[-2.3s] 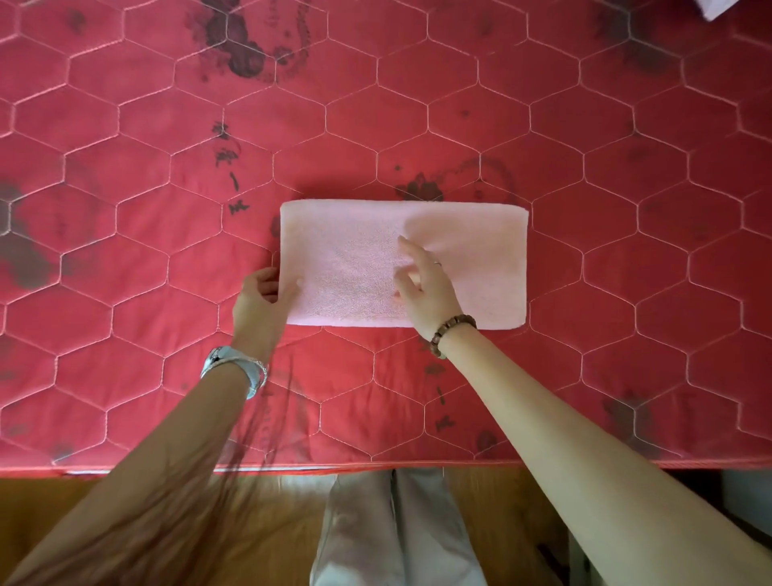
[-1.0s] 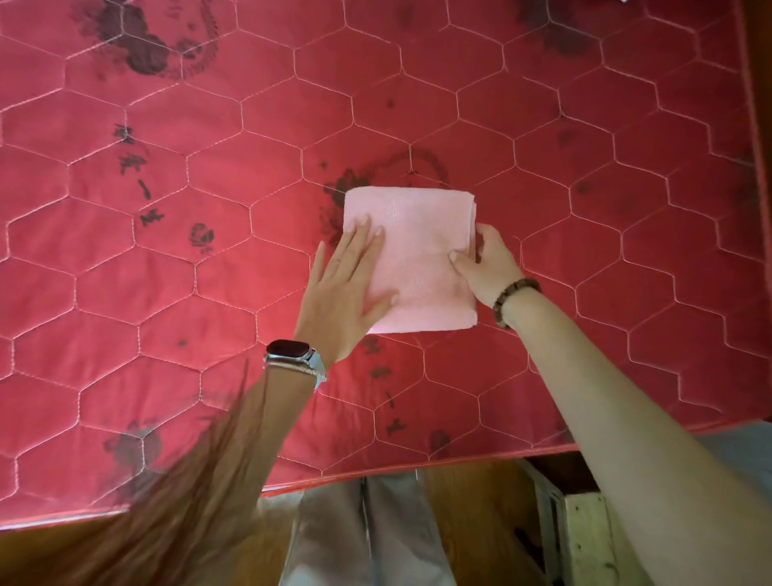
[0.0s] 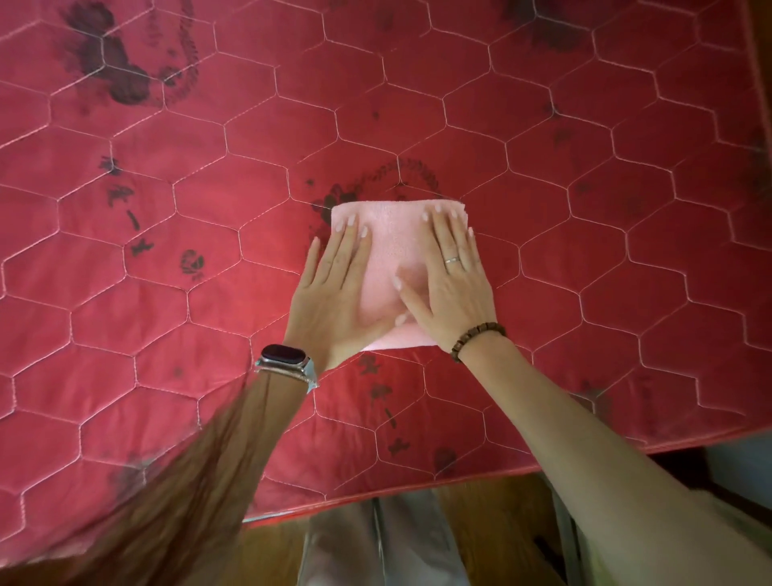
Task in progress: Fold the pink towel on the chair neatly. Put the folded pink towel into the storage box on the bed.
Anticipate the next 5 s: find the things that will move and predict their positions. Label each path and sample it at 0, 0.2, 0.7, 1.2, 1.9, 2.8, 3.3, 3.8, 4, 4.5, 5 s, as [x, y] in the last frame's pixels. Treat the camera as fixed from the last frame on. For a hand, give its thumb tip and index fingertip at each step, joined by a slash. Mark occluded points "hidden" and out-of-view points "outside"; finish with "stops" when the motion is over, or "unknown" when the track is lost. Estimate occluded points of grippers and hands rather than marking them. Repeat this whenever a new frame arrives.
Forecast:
pink towel: [398, 273] [398, 277] [402, 277] [404, 272] [415, 256] hidden hidden hidden hidden hidden hidden
left hand: [406, 307]/[356, 229] [386, 329]/[335, 255] [365, 289]/[334, 261] [376, 253]/[375, 269] [361, 224]/[371, 245] unknown
right hand: [401, 273]/[432, 216] [412, 307]/[444, 248] [464, 271]/[491, 246] [442, 250]/[450, 264] [478, 223]/[470, 243] unknown

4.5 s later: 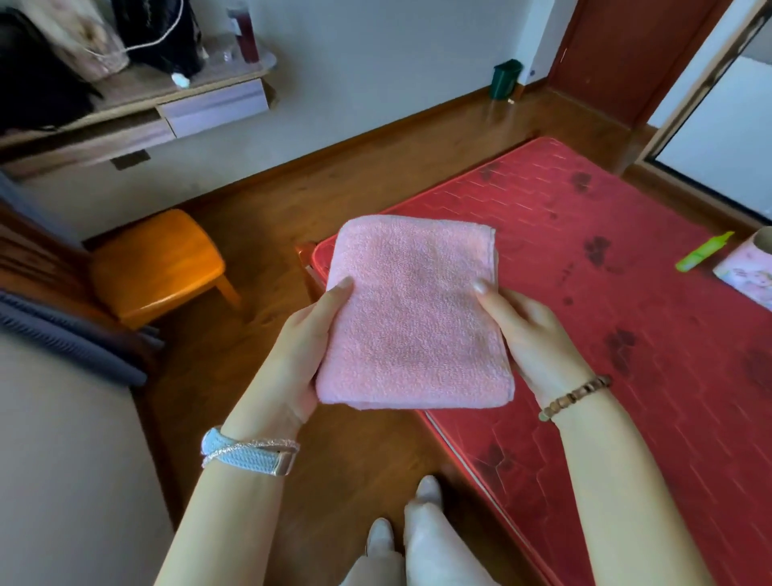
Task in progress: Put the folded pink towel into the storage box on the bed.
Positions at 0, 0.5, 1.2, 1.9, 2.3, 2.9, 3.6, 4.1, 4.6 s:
pink towel: [415, 314] [351, 240] [294, 167] [196, 98] [202, 80] [229, 46] [246, 27] [265, 5] [297, 3]
left hand: [352, 273]/[365, 298] [293, 210]/[309, 236] [238, 146]/[252, 171] [146, 72]/[161, 95] [158, 56]/[173, 79] [197, 27]/[204, 43] [219, 0]/[228, 19] outside outside
right hand: [473, 278]/[458, 305] [391, 198]/[392, 232] [326, 125]/[323, 149] [220, 61]/[228, 90] [220, 41]/[231, 76] [244, 12]/[252, 49] [266, 9]/[269, 27] outside/[285, 13] outside/[315, 13]

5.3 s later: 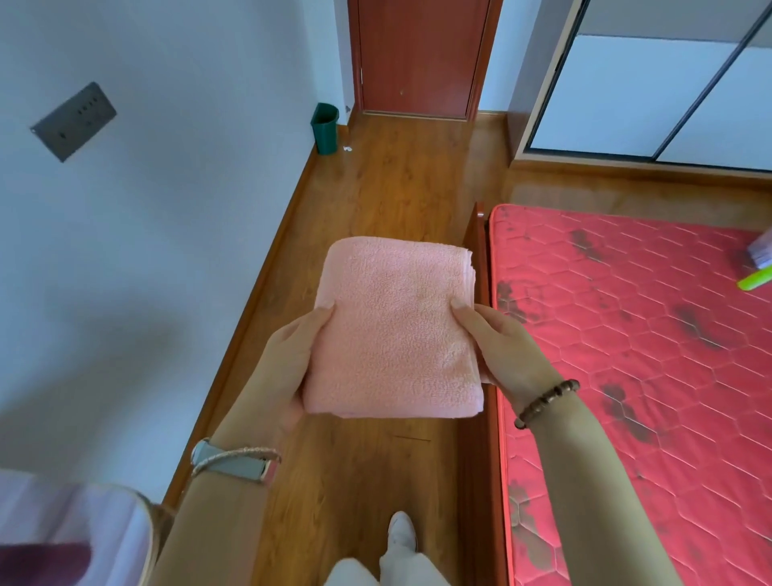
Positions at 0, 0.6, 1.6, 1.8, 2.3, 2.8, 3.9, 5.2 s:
pink towel: [394, 329] [408, 218] [401, 117] [421, 94] [453, 62] [464, 39] outside outside
left hand: [333, 303]/[345, 315] [363, 188]/[372, 203] [371, 95]/[376, 107] [393, 76]/[397, 89] [427, 48]/[430, 60] [443, 22]/[446, 37] outside outside
right hand: [454, 299]/[439, 317] [457, 197]/[445, 214] [436, 99]/[428, 116] [455, 74]/[446, 91] [483, 43]/[475, 63] [493, 26]/[484, 41] outside outside

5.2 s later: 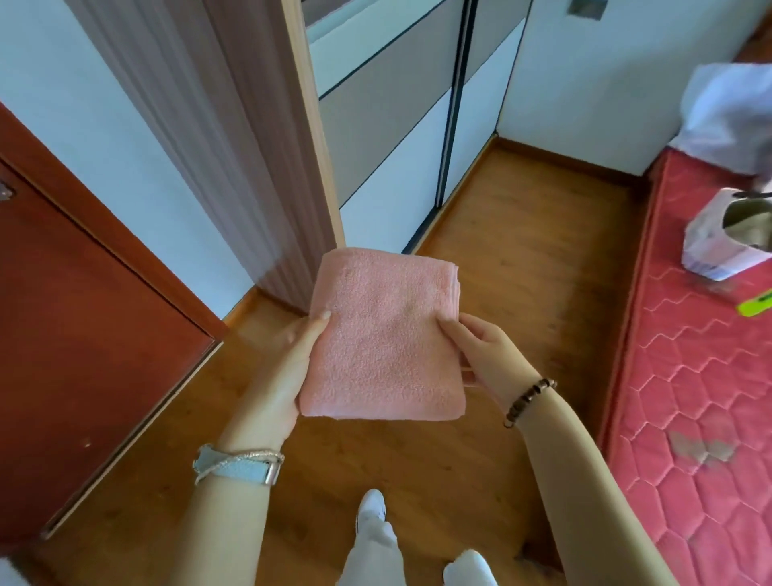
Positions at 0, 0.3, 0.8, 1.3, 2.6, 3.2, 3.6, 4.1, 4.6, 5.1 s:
pink towel: [385, 335] [416, 306] [527, 295] [578, 217] [659, 127] [702, 107] [732, 100] [761, 91] [770, 95] outside
left hand: [328, 308]/[341, 317] [371, 266]/[380, 275] [495, 248]/[496, 263] [548, 179]/[548, 192] [642, 91]/[643, 106] [689, 75]/[685, 91] [719, 70]/[714, 87] [759, 62]/[752, 79] outside/[769, 87] outside
right hand: [441, 312]/[427, 328] [474, 299]/[459, 320] [587, 298]/[562, 312] [635, 217]/[611, 233] [706, 132]/[684, 147] [749, 109]/[726, 126] outside/[754, 118] outside outside outside

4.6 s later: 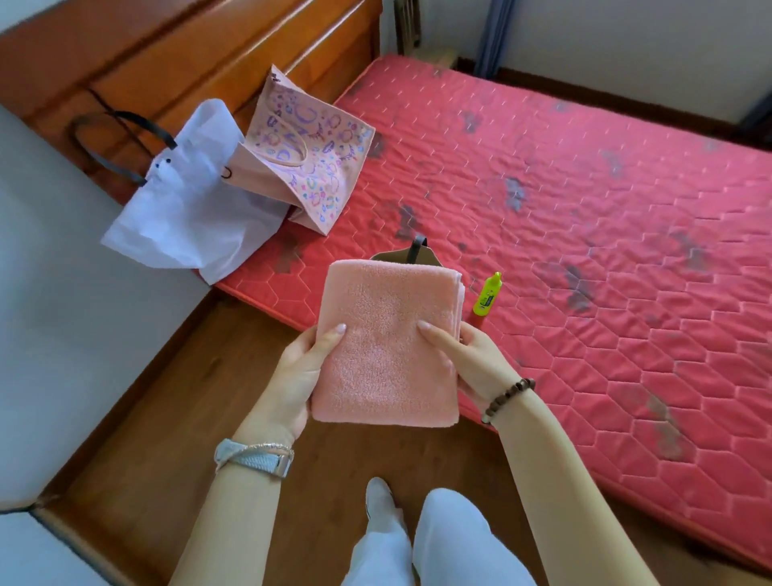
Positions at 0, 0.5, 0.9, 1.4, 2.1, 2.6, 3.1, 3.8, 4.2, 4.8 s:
pink towel: [388, 343] [465, 340] [501, 337] [521, 336] [513, 331] [513, 309] [454, 292] [416, 287] [408, 287] [402, 296]
left hand: [344, 325]/[349, 320] [435, 312]/[436, 319] [458, 320]/[464, 324] [497, 341]/[495, 329] [497, 311]/[486, 309] [396, 292]/[412, 294] [354, 269]/[368, 271] [385, 252]/[398, 260] [393, 286]/[391, 271] [385, 299]/[382, 280]
right hand: [419, 324]/[417, 323] [497, 327]/[492, 335] [530, 335]/[520, 343] [562, 339]/[553, 336] [537, 331]/[534, 331] [522, 308]/[530, 308] [457, 291]/[467, 292] [421, 292]/[427, 288] [418, 291]/[428, 291] [423, 311]/[436, 295]

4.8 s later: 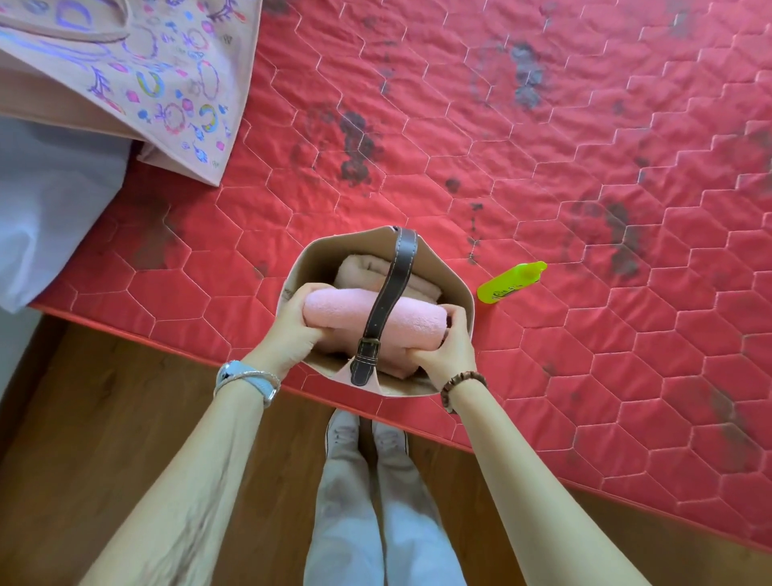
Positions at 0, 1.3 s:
left hand: [343, 334]/[332, 289] [343, 313]/[338, 273]
right hand: [415, 351]/[434, 314] [421, 328]/[443, 300]

